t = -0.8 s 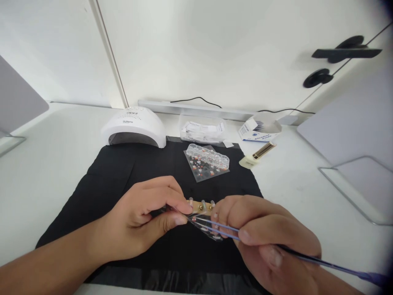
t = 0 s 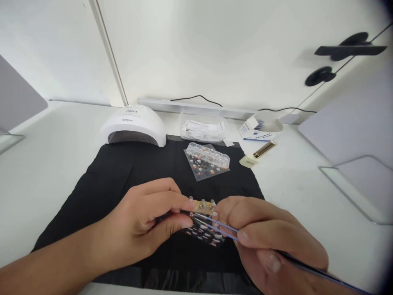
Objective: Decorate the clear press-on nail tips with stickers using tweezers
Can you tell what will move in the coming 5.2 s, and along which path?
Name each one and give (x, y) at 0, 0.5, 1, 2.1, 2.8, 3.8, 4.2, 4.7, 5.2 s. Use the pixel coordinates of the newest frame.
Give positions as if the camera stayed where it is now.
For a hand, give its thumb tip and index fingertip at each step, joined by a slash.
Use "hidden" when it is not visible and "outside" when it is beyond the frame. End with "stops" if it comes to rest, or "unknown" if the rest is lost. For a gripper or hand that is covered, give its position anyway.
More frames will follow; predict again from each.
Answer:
blue tweezers: (282, 254) (281, 255) (281, 255) (278, 246) (277, 245) (275, 248) (276, 248) (268, 230) (257, 207)
clear cartoon sticker sheet: (201, 229) (203, 226) (202, 224) (186, 249) (185, 252) (182, 248) (181, 242) (164, 182) (152, 166)
left hand: (188, 215)/(200, 208) (188, 219)/(198, 213) (189, 225)/(200, 221) (191, 230)/(201, 221) (191, 225)/(204, 216) (188, 205)/(191, 212) (185, 203)/(187, 212) (156, 154)/(156, 161) (144, 146)/(143, 152)
right hand: (259, 250)/(237, 250) (250, 249)/(234, 251) (265, 257)/(236, 256) (259, 248)/(234, 248) (259, 241)/(236, 243) (256, 246)/(230, 248) (257, 246)/(233, 250) (248, 215)/(234, 221) (229, 195)/(222, 198)

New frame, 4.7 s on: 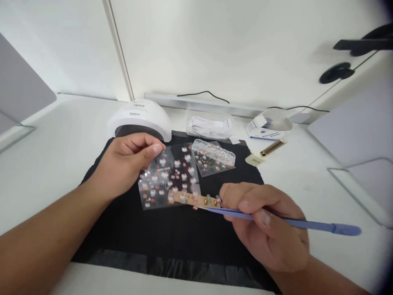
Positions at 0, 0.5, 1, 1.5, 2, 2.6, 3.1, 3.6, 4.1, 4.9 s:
blue tweezers: (278, 221) (266, 201) (257, 197) (240, 200) (231, 196) (232, 194) (230, 202) (230, 201) (216, 181) (213, 176)
clear cartoon sticker sheet: (169, 176) (156, 160) stops
tan holder strip with nail tips: (195, 199) (195, 199) (195, 199) (195, 199) (183, 191) (182, 194) (180, 198) (176, 200) (173, 196) (173, 193)
left hand: (163, 146)/(162, 154) (150, 140)/(148, 146) (152, 140)/(155, 136) (160, 161)/(168, 154) (163, 202)/(169, 186) (169, 199)/(179, 189) (169, 219)/(176, 204) (170, 217)/(173, 204) (171, 219)/(173, 207) (170, 216)/(173, 207)
right hand: (256, 208)/(243, 211) (236, 189)/(229, 191) (229, 185)/(223, 188) (213, 188)/(208, 195) (203, 185)/(198, 196) (201, 183)/(196, 194) (200, 193)/(193, 203) (197, 193)/(193, 205) (191, 182)/(188, 189) (186, 181)/(186, 191)

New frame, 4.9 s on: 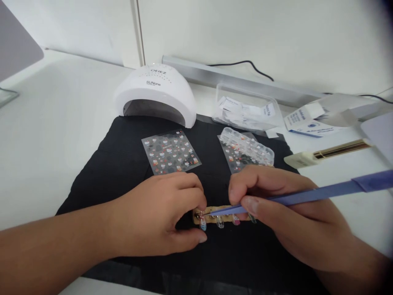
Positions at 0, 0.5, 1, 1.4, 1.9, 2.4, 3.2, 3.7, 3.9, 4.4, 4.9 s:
blue tweezers: (298, 197) (298, 195) (296, 195) (299, 195) (294, 190) (296, 188) (295, 191) (296, 191) (296, 192) (296, 190) (305, 178)
left hand: (200, 230)/(202, 218) (198, 228)/(202, 219) (198, 228)/(202, 220) (198, 227)/(204, 218) (198, 227)/(203, 219) (199, 228)/(204, 221) (199, 227)/(204, 220) (198, 216)/(206, 220) (196, 213)/(207, 219) (197, 212)/(206, 218) (199, 208)/(203, 215)
right hand: (235, 193)/(235, 207) (236, 193)/(233, 206) (236, 193)/(235, 208) (233, 192)/(231, 206) (232, 191)/(230, 203) (234, 191)/(231, 203) (233, 193)/(230, 204) (233, 192)/(229, 205) (233, 191)/(230, 205) (231, 191)/(228, 205) (248, 176)/(246, 181)

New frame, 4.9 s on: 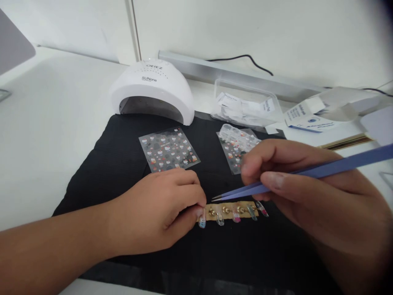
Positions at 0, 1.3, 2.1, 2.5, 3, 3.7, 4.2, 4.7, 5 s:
blue tweezers: (307, 175) (322, 173) (327, 172) (343, 169) hidden (364, 205) (368, 202) (380, 206) (382, 209)
clear cartoon sticker sheet: (170, 151) (170, 151) (170, 151) (170, 151) (170, 151) (172, 154) (172, 153) (176, 158) (182, 162)
left hand: (198, 207)/(202, 214) (190, 208)/(213, 220) (199, 209)/(209, 220) (191, 205)/(210, 219) (156, 152)/(171, 153) (168, 160)/(163, 131) (168, 161)/(168, 128) (163, 151)/(170, 123) (168, 148)/(172, 127)
right hand: (247, 173)/(245, 179) (252, 170)/(254, 177) (254, 165)/(259, 172) (263, 161)/(266, 167) unknown

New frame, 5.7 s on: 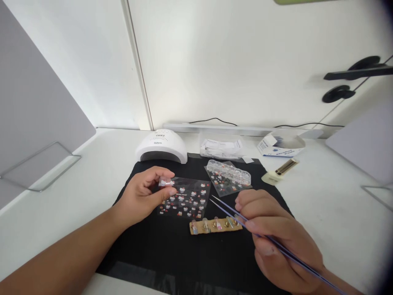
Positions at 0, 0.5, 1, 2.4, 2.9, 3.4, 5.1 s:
blue tweezers: (273, 241) (276, 268) (275, 273) (264, 259) (274, 257) (275, 256) (252, 275)
clear cartoon sticker sheet: (184, 198) (185, 199) (190, 209) (200, 228) (205, 225) (202, 223) (196, 244)
left hand: (175, 189)/(173, 178) (174, 186)/(170, 178) (178, 194)/(174, 185) (191, 226)/(193, 202) (190, 223)/(192, 196) (185, 219)/(188, 198) (192, 226)/(198, 219)
right hand: (255, 238)/(247, 231) (255, 269)/(249, 265) (260, 279)/(251, 273) (269, 280)/(247, 257) (269, 275)/(248, 251) (265, 268)/(248, 246) outside/(229, 283)

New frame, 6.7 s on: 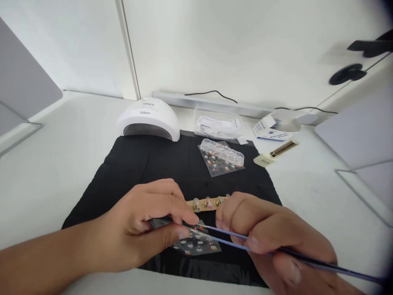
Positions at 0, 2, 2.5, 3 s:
blue tweezers: (282, 252) hidden (285, 223) (258, 209)
clear cartoon sticker sheet: (192, 238) (163, 269) (155, 191) (154, 185)
left hand: (186, 229)/(202, 229) (194, 230)/(179, 246) (162, 156)/(155, 167) (156, 148)/(159, 138)

